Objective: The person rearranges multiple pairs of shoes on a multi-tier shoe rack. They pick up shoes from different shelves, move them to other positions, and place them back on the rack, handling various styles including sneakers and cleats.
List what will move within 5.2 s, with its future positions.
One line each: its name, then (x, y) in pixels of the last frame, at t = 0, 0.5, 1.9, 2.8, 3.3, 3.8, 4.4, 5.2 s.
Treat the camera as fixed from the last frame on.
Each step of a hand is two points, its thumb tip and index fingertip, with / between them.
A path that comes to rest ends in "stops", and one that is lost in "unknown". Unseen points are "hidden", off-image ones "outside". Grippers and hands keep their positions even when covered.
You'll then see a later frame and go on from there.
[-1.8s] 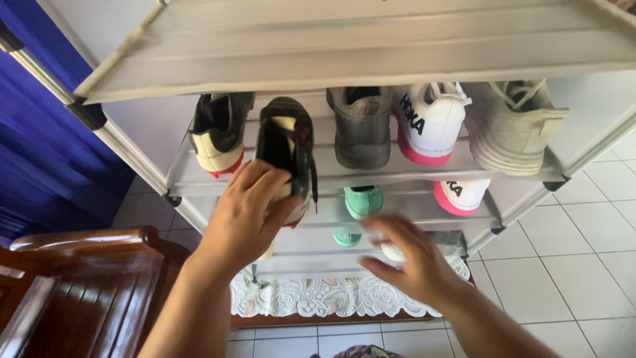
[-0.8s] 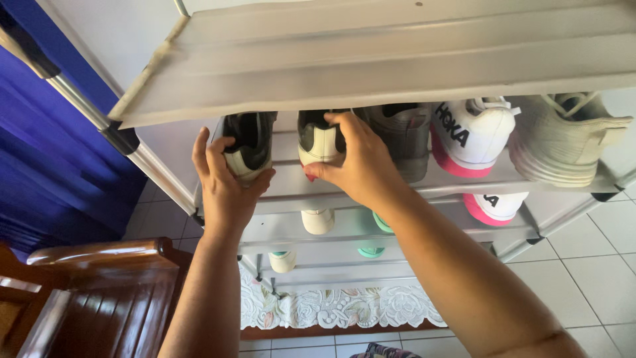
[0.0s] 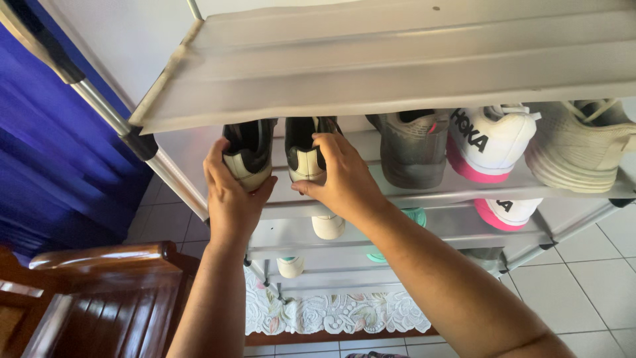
mint green shoe: (414, 216) (414, 216) (414, 216) (414, 216) (414, 216) (403, 216) (446, 228) (402, 269)
mint green shoe: (376, 257) (376, 257) (376, 257) (376, 257) (376, 257) (376, 257) (375, 247) (339, 257)
left hand: (273, 179)/(221, 142) (270, 178)/(223, 145) (316, 280)/(309, 260) (307, 290)/(301, 278) (304, 278)/(298, 267) (344, 297)/(340, 285) (370, 247)/(361, 227) (329, 275)/(332, 261)
right hand: (293, 186)/(314, 139) (299, 191)/(314, 141) (462, 265)/(462, 250) (472, 270)/(467, 257) (449, 282)/(447, 267) (389, 226)/(400, 185) (449, 269)/(461, 244) (407, 304)/(419, 289)

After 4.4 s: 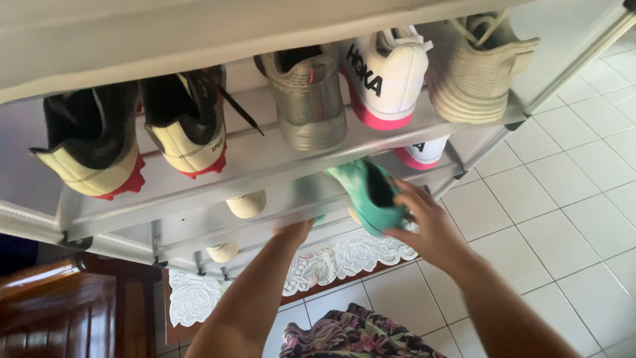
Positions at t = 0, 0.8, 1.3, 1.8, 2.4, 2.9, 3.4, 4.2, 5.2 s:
mint green shoe: (370, 194) (344, 239) (322, 222) stops
mint green shoe: (317, 221) (275, 240) (284, 234) (281, 239) stops
white sneaker with green heel tab: (223, 251) (223, 251) (223, 251) (225, 257) (229, 266) outside outside (147, 328) (192, 226)
white sneaker with green heel tab: (246, 204) (246, 204) (246, 204) (246, 204) (246, 204) (246, 204) (246, 204) (242, 221) (250, 212)
left hand: (316, 220)/(306, 201) (275, 258)/(277, 243) (282, 243)/(283, 226) (263, 238)/(242, 232) (230, 282)/(223, 264) outside outside outside (199, 220)/(190, 206)
right hand: (387, 232)/(396, 205) (357, 271)/(366, 254) (321, 229)/(327, 205) (322, 235)/(324, 204) (332, 246)/(331, 234) (208, 278)/(196, 247) (200, 249)/(200, 245) (248, 236)/(240, 213) (254, 219)/(248, 184)

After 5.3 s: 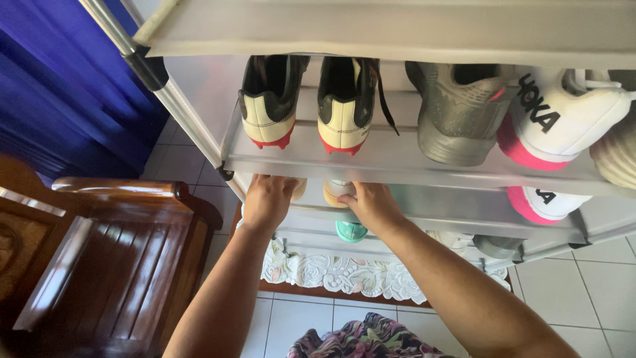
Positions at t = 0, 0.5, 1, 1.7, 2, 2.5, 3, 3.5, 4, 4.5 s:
light gray knit sneaker: (616, 151) (616, 151) (616, 151) (616, 151) (616, 151) (616, 151) (616, 151) (616, 151) outside outside
left hand: (295, 184)/(290, 171) (300, 177)/(290, 168) (297, 181)/(288, 171) (295, 186)/(285, 170) (299, 217)/(275, 190) (339, 266)/(339, 256) (341, 285)/(340, 275) (339, 292)/(337, 284) (331, 291)/(329, 281) (334, 282)/(332, 273)
right hand: (337, 201)/(344, 168) (335, 201)/(340, 170) (337, 198)/(345, 169) (337, 197)/(344, 167) (374, 231)/(384, 204) (479, 278)/(480, 265) (548, 256)/(559, 244) (623, 149)/outside (622, 136)/outside outside

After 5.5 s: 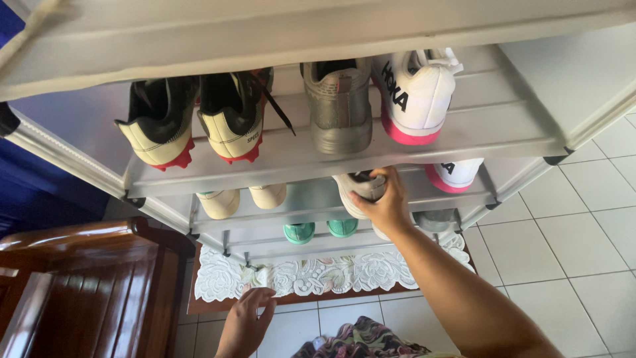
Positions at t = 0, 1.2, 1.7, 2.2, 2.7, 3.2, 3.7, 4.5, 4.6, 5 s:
white and pink HOKA shoe: (415, 97) (418, 100) (420, 104) (428, 103) (431, 102) (430, 99) (411, 93) stops
white and pink HOKA shoe: (453, 175) (544, 288) (543, 130) (504, 95) (505, 92) (499, 92) stops
dark gray sneaker: (339, 106) (339, 106) (339, 106) (339, 106) (339, 106) (339, 106) (339, 106) (335, 132) (345, 146) (362, 221)
left hand: (272, 302)/(271, 294) (421, 137)/(408, 78) (427, 128)/(409, 72) (442, 128)/(416, 77) (446, 130)/(415, 76) (444, 134)/(409, 68) (323, 225)/(321, 202) (275, 271)/(275, 256) (282, 274)/(282, 256) (307, 284)/(266, 216)
right hand: (353, 195)/(374, 175) (546, 315)/(603, 276) (525, 172)/outside (478, 116)/(578, 59) (476, 111)/(557, 63) (471, 118)/(567, 63) (358, 153)/(380, 107) (351, 189)/(380, 133) (367, 221)/(396, 163) (407, 327)/(429, 288)

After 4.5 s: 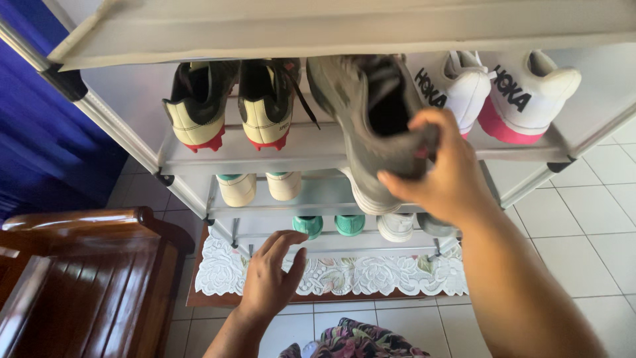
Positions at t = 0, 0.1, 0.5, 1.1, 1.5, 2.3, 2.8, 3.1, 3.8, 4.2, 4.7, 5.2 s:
light gray knit sneaker: (370, 199) (370, 199) (370, 199) (370, 199) (370, 199) (370, 199) (370, 199) (370, 199) (370, 199) (370, 199) (375, 187) (462, 178)
dark gray sneaker: (373, 124) (381, 138) (388, 210) (446, 279) (496, 221) (469, 181) (489, 208) (519, 276) (287, 260) (275, 255) (259, 245) (262, 241)
left hand: (303, 252)/(304, 238) (311, 255)/(312, 237) (338, 262)/(300, 200) (379, 240)/(362, 216) (404, 269)/(401, 249) (334, 277)/(332, 264) (339, 276)/(337, 262) (347, 283)/(348, 265) (278, 280)/(276, 274) (260, 270)/(249, 243) (242, 231)/(239, 228) (244, 219)/(238, 221)
right hand: (384, 178)/(415, 127) (397, 208)/(429, 155) (428, 309)/(454, 271) outside/(517, 292) (494, 270)/(539, 239) (456, 172)/(492, 154) (494, 237)/(531, 206) (567, 315)/(595, 263) (310, 314)/(310, 271) (331, 254)/(345, 226) (372, 191)/(397, 171) (455, 171)/(490, 157)

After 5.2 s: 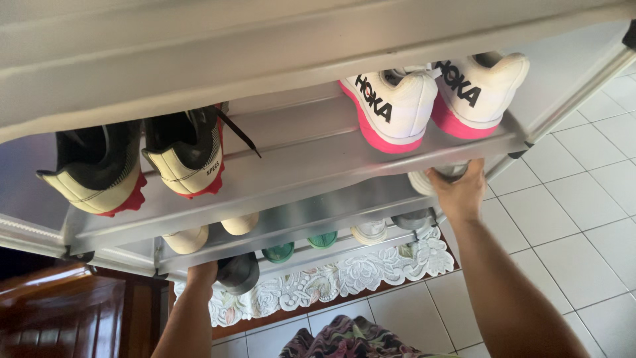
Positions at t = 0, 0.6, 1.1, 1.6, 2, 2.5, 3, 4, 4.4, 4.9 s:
light gray knit sneaker: (369, 231) (369, 231) (369, 231) (369, 231) (369, 231) (372, 240) (414, 300) (363, 194) stops
left hand: (213, 250)/(208, 251) (223, 258)/(209, 253) (217, 275)/(199, 268) (218, 287)/(202, 276) (226, 290)/(209, 277) (244, 298)/(235, 283) (326, 311)/(327, 293) (309, 283)/(304, 262) (274, 277)/(274, 260) (224, 272)/(216, 258)
right hand: (427, 169)/(461, 149) (429, 169)/(463, 146) (419, 236)/(438, 219) (403, 212)/(428, 200) (379, 245)/(396, 218) (375, 242)/(386, 226) (472, 339)/(462, 292) (363, 178)/(373, 162) (362, 179)/(373, 165) (357, 188)/(377, 159)

